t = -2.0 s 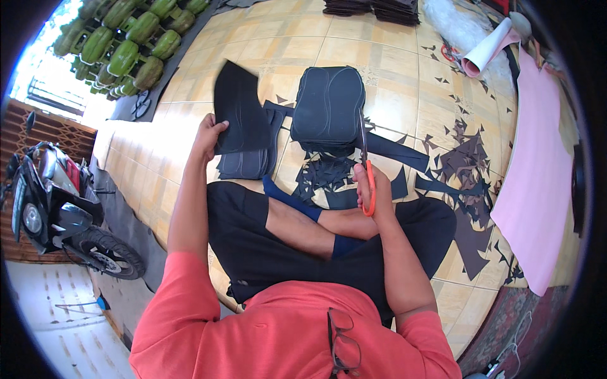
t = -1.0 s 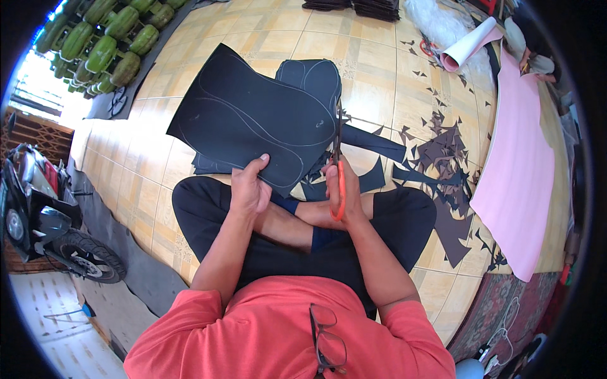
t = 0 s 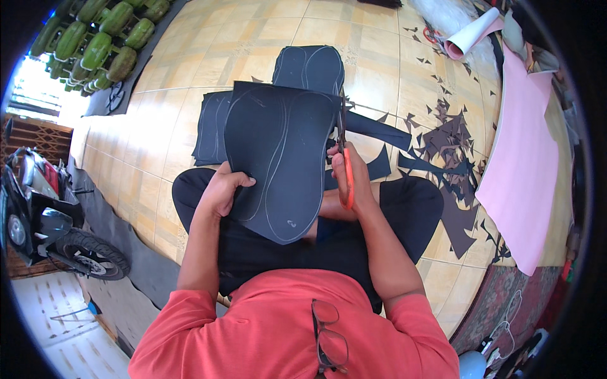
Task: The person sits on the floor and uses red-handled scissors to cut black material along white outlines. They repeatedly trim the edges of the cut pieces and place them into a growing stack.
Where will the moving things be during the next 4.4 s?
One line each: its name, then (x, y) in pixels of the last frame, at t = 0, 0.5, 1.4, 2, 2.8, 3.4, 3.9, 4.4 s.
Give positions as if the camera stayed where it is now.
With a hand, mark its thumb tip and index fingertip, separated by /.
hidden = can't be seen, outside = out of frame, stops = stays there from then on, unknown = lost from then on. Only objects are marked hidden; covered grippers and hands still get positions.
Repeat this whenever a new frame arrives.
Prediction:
red-handled scissors: (345, 153) (344, 156) (360, 146) (350, 150) (337, 159) (342, 154) (342, 155) (334, 158)
black sheet with two sole outlines: (280, 159) (265, 158) (272, 179) (238, 108) (229, 107) (245, 128) (276, 163) (244, 160)
left hand: (251, 179)/(252, 162) (239, 177)/(242, 163) (230, 172)/(247, 165) (274, 146)/(264, 127) (265, 150)/(259, 130) (247, 154)/(246, 141) (256, 185)/(259, 167) (231, 180)/(236, 162)
right hand: (336, 153)/(334, 154) (332, 160)/(338, 169) (340, 157)/(335, 151) (333, 155)/(333, 159) (327, 162)/(335, 175) (332, 157)/(330, 168) (329, 158)/(333, 165) (328, 164)/(331, 177)

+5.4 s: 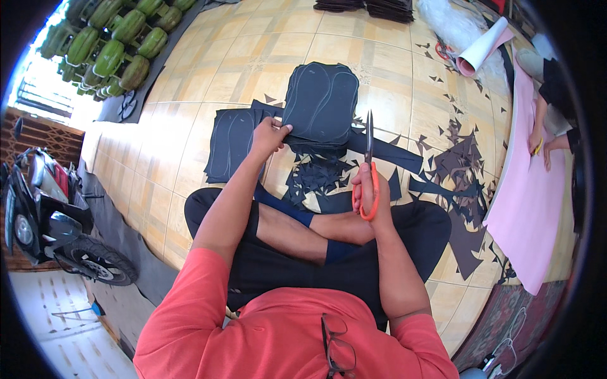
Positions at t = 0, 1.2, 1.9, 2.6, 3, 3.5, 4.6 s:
red-handled scissors: (369, 166) (357, 164) (361, 164) (344, 185) (342, 190) (340, 190) (362, 183)
narrow black piece with one sole outline: (230, 144) (228, 143) (237, 110) (281, 206) (302, 217) (285, 230) (302, 184)
left hand: (289, 128)/(282, 129) (239, 164)/(224, 154) (249, 122)/(249, 116) (270, 146)/(277, 140) (289, 161)/(295, 156) (288, 173)/(292, 167) (319, 179)/(316, 167)
right hand: (366, 163)/(356, 185) (349, 163)/(349, 184) (346, 169)/(348, 180) (329, 197)/(334, 198) (327, 199)/(341, 196) (328, 195)/(338, 203) (337, 192)/(334, 193)

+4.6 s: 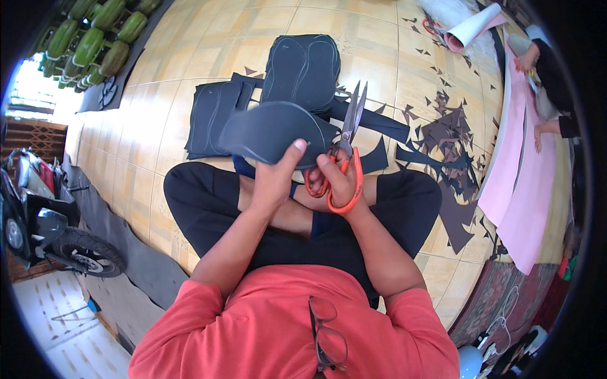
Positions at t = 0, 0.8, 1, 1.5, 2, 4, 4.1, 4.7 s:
red-handled scissors: (347, 150) (319, 164) (317, 161) (316, 158) (328, 160) (333, 155) (332, 154) (324, 152)
narrow black piece with one sole outline: (277, 133) (238, 110) (238, 113) (244, 116) (258, 136) (230, 40) (222, 46) (270, 118)
left hand: (301, 145)/(298, 133) (278, 118)/(272, 104) (280, 126)/(275, 112) (282, 140)/(276, 120) (237, 105)/(243, 100) (214, 87)/(206, 83) (223, 92)/(214, 85) (306, 122)/(299, 108)
right hand: (321, 159)/(318, 161) (307, 173)/(320, 182) (305, 167)/(317, 178) (309, 167)/(315, 176) (306, 180)/(310, 181) (327, 157)/(322, 173) (325, 158)/(321, 173) (310, 159)/(317, 158)

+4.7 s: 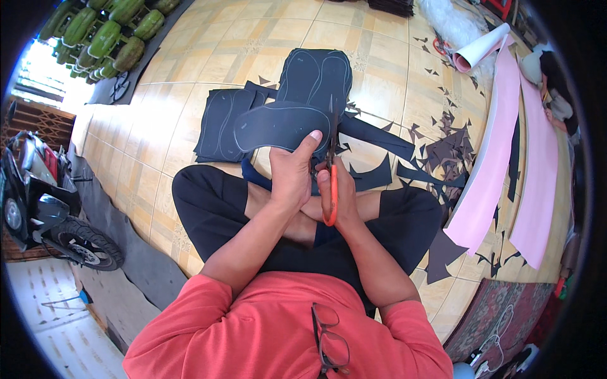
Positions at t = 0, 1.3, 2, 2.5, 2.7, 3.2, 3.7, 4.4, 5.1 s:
red-handled scissors: (332, 164) (321, 174) (323, 175) (330, 177) (334, 180) (339, 178) (336, 167) (355, 154) (346, 150)
narrow black piece with one sole outline: (283, 128) (218, 103) (195, 124) (184, 142) (175, 147) (196, 151) (279, 144) (306, 74) (288, 72)
left hand: (318, 134)/(311, 120) (279, 128)/(260, 92) (290, 148)/(270, 104) (280, 137)/(273, 112) (286, 140)/(278, 116) (298, 155)/(289, 130) (297, 160)/(291, 135) (313, 119)/(294, 97) (230, 142)/(216, 134)
right hand: (318, 170)/(325, 170) (320, 178)/(315, 192) (312, 180)/(322, 195) (318, 179)/(314, 173) (321, 181)/(316, 179) (315, 185)/(317, 180) (328, 169)/(319, 180) (352, 151)/(337, 171) (341, 151)/(332, 171)

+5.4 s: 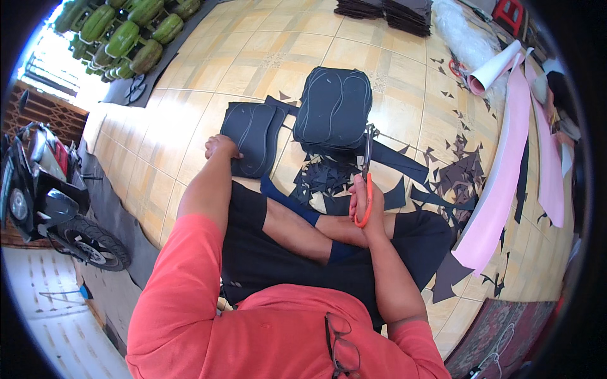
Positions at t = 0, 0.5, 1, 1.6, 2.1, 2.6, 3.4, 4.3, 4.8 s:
red-handled scissors: (366, 174) (352, 179) (353, 186) (350, 185) (352, 185) (363, 183) (359, 193) (357, 183) (353, 188)
black sheet with two sole outlines: (249, 137) (219, 102) (273, 132) (267, 135) (278, 149) (303, 193) (268, 186) (269, 136) (270, 138)
left hand: (238, 152)/(222, 142) (231, 132)/(226, 117) (285, 172)/(280, 153) (277, 173)/(274, 154) (269, 177)/(267, 157) (272, 212)/(277, 190) (231, 206)/(243, 189) (297, 174)/(289, 153) (297, 178)/(288, 156)
right hand: (359, 175)/(353, 193) (341, 184)/(344, 197) (346, 189)/(343, 189) (343, 188)/(340, 201) (347, 189)/(340, 197) (352, 187)/(353, 184) (356, 197)/(353, 211) (342, 189)/(344, 189) (340, 192)/(345, 197)

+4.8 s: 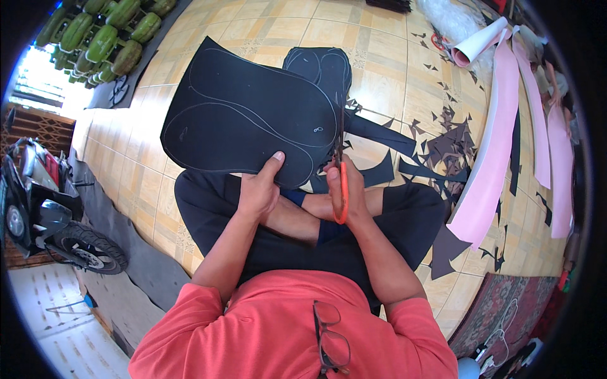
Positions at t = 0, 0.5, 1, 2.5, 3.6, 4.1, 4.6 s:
red-handled scissors: (340, 163) (338, 161) (343, 158) (367, 148) (359, 146) (357, 146) (351, 148)
black sheet with two sole outlines: (249, 116) (247, 115) (269, 142) (280, 110) (311, 79) stops
black sheet with two sole outlines: (216, 117) (216, 117) (216, 117) (216, 117) (216, 117) (224, 124) (203, 77)
left hand: (281, 155)/(272, 134) (272, 158)/(266, 139) (257, 168)/(258, 153) (263, 127)/(265, 115) (265, 105)/(252, 105) (233, 152)/(215, 145) (207, 106)/(205, 97)
right hand: (326, 168)/(333, 173) (334, 163)/(328, 174) (335, 161)/(330, 167) (369, 144)/(352, 165) (355, 144)/(346, 165) (350, 143)/(345, 164) (341, 148)/(338, 167)

